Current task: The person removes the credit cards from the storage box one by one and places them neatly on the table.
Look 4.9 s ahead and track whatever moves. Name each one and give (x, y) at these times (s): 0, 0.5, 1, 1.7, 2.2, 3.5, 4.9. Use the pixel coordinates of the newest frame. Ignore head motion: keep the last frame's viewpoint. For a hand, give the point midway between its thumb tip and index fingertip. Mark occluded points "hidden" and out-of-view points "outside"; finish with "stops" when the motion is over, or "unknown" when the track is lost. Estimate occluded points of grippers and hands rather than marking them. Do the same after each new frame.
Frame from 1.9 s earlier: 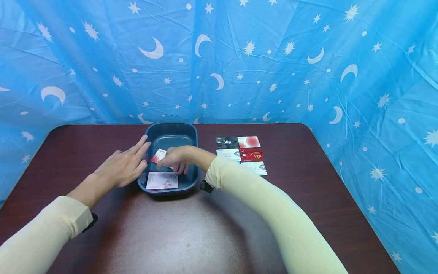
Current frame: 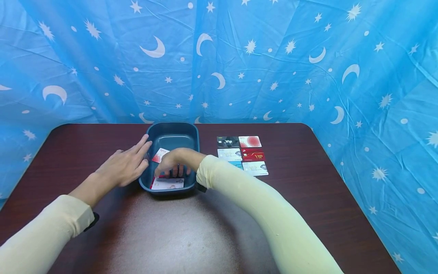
white patterned card: (168, 183) (171, 185) (173, 185) (163, 182) (160, 176) (196, 162) (236, 183)
right hand: (156, 178) (159, 184) (164, 182) (165, 181) (161, 167) (197, 148) (236, 176)

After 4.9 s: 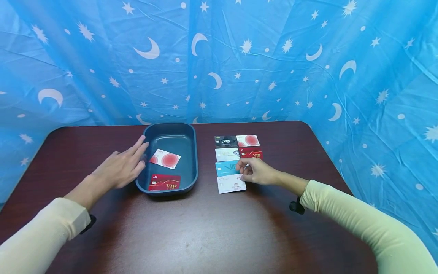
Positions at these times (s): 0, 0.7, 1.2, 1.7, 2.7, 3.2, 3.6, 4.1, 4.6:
right hand: (234, 176) (234, 179) (228, 171) (198, 142) (162, 143) (156, 146) (160, 151) stops

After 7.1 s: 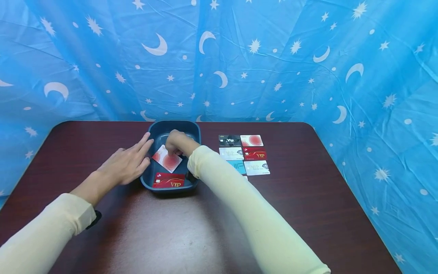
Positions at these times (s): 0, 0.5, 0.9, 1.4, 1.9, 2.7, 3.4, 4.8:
white card with red circle: (168, 159) (172, 152) (181, 148) (209, 155) (241, 169) (266, 181) (269, 182) (263, 188)
right hand: (167, 152) (168, 144) (174, 141) (201, 149) (235, 163) (255, 173) (261, 174) (241, 149)

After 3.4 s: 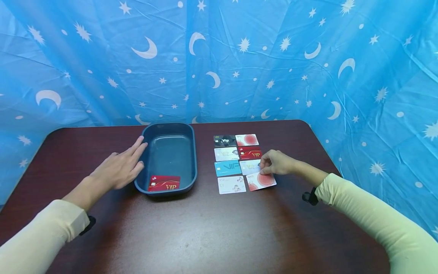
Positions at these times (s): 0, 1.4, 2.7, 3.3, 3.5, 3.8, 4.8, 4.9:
white card with red circle: (261, 180) (254, 188) stops
right hand: (256, 173) (234, 149) (161, 161) (154, 171) (153, 172) (153, 174) (160, 175) (160, 172)

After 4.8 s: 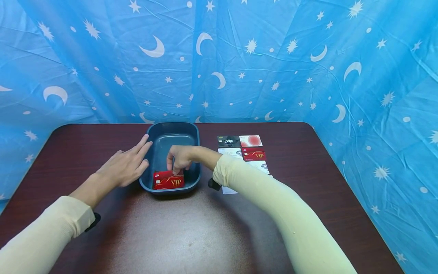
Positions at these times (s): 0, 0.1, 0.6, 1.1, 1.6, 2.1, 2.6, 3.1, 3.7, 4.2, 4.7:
red VIP card: (168, 180) (170, 179) (171, 172) (188, 171) (210, 186) (230, 202) (238, 204) stops
right hand: (166, 173) (166, 170) (167, 159) (183, 157) (206, 172) (226, 187) (234, 190) (237, 193) (236, 194) (232, 186) (201, 162)

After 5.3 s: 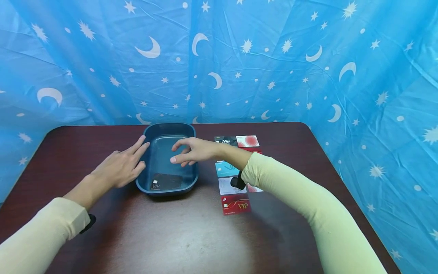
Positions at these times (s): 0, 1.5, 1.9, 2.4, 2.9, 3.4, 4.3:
black VIP card: (166, 182) (166, 182) (166, 184) (166, 183) (165, 183) (169, 175) (224, 188)
right hand: (168, 156) (152, 168) (151, 174) (154, 175) (159, 176) (165, 167) (220, 179)

